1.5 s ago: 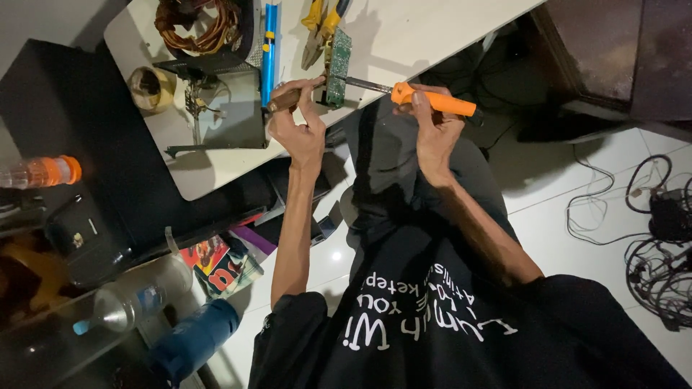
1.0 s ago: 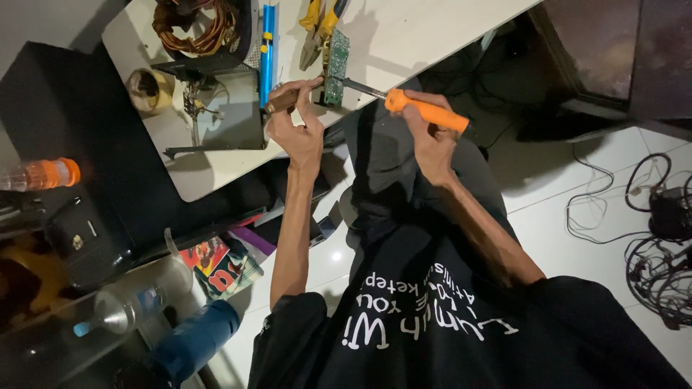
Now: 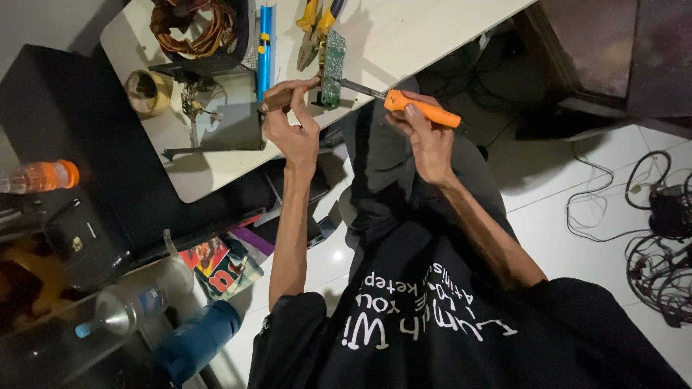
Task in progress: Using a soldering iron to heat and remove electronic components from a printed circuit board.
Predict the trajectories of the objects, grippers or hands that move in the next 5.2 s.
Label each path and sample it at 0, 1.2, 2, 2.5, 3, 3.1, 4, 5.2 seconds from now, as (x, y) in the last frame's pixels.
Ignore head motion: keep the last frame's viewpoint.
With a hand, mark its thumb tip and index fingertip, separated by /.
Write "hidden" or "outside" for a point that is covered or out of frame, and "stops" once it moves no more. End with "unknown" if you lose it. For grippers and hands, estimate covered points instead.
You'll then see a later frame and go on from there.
orange-handled soldering iron: (400, 102) (402, 102) (402, 57) stops
right hand: (407, 106)/(404, 93) (411, 102)/(408, 92) (415, 48)/(405, 52) (413, 47)/(402, 51) (412, 48)/(402, 53) (412, 47)/(402, 53) (411, 46)/(402, 52) (411, 44)/(400, 47)

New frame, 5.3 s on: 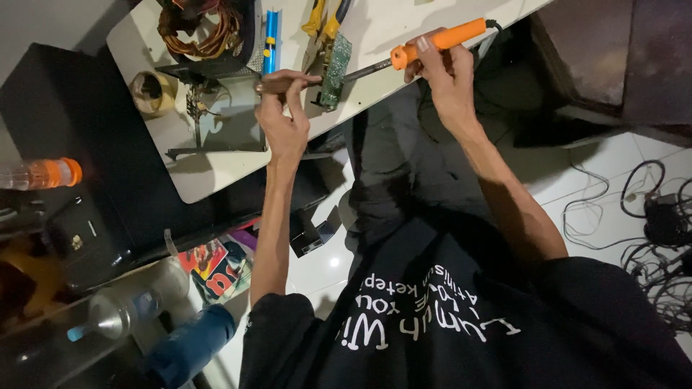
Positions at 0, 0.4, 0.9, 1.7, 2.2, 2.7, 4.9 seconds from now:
orange-handled soldering iron: (409, 55) (417, 47) (441, 49) (462, 32) (463, 26) (460, 20) (390, 66)
brown-handled screwdriver: (287, 84) (269, 87) (256, 72) (287, 79) stops
left hand: (295, 82)/(306, 79) (275, 88)/(280, 77) (270, 69)/(262, 64) (347, 288)/(352, 277) unknown
right hand: (424, 46)/(413, 51) (440, 40)/(423, 42) (472, 41)/(455, 37) (490, 42)/(476, 24) (490, 41)/(477, 20) (497, 45)/(479, 16) unknown

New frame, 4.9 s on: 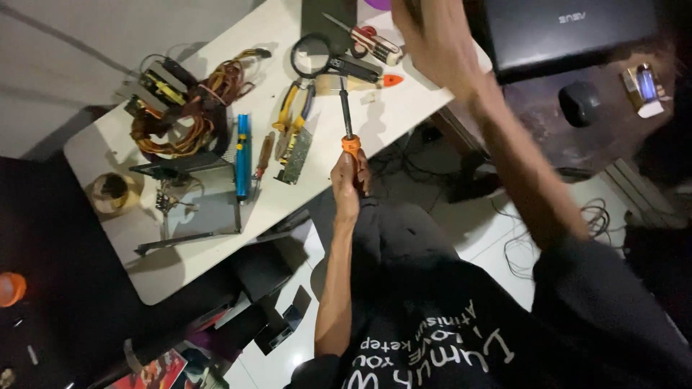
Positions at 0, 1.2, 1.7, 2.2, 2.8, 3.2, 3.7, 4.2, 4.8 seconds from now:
orange-handled soldering iron: (350, 144) (394, 161) (387, 159) (387, 161) (388, 163) stops
thin metal file: hidden (434, 125) (409, 124) (411, 126) (402, 116) stops
left hand: (345, 154)/(367, 162) (393, 166)/(404, 181) (384, 168)/(395, 183) (388, 170)/(397, 185) (385, 170)/(395, 187) stops

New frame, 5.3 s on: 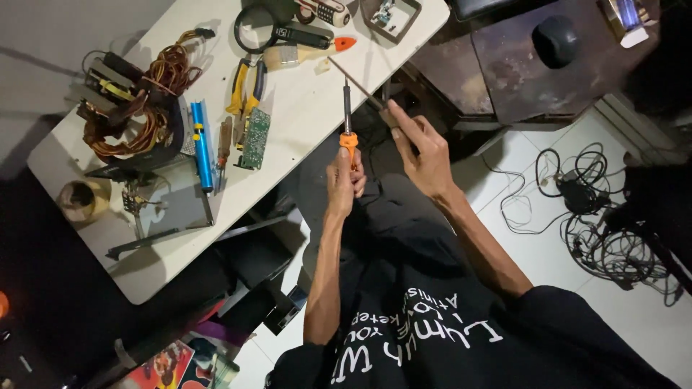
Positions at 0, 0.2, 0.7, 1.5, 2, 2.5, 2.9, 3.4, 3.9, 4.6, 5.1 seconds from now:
thin metal file: (364, 92) (361, 96) (357, 86) (363, 90) (360, 87) (362, 87) (355, 84) (359, 87) (382, 77) (363, 80) (365, 79)
right hand: (396, 128)/(392, 102) (390, 133)/(386, 106) (385, 127)/(379, 101) (387, 122)/(383, 95) (384, 124)/(381, 95) (382, 124)/(378, 96) (387, 128)/(383, 101) (388, 128)/(385, 102) (407, 121)/(410, 91) (391, 122)/(389, 95) (394, 122)/(392, 95)

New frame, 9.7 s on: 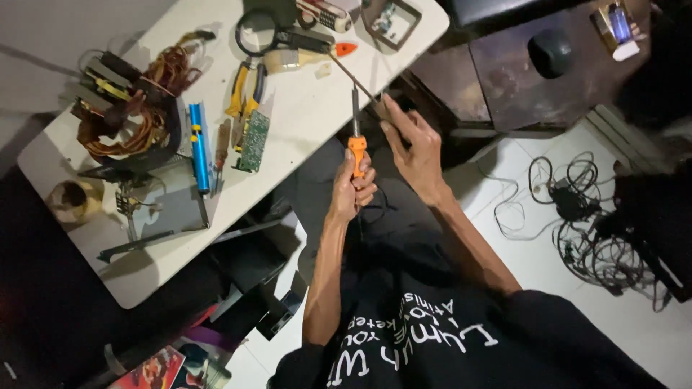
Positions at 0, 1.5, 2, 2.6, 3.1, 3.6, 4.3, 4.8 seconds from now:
thin metal file: (361, 88) (355, 114) (373, 84) (368, 86) (364, 89) (364, 90) (361, 90) (383, 80)
left hand: (347, 151)/(364, 170) (346, 143)/(364, 162) (351, 143)/(367, 153) (355, 146)/(369, 161) (356, 146)/(369, 163) (358, 150)/(370, 166) stops
right hand: (387, 125)/(387, 100) (385, 139)/(382, 117) (406, 119)/(405, 96) (396, 123)/(395, 98) (395, 126)/(392, 102) (393, 129)/(391, 105) (387, 123)/(387, 99) (409, 122)/(408, 98)

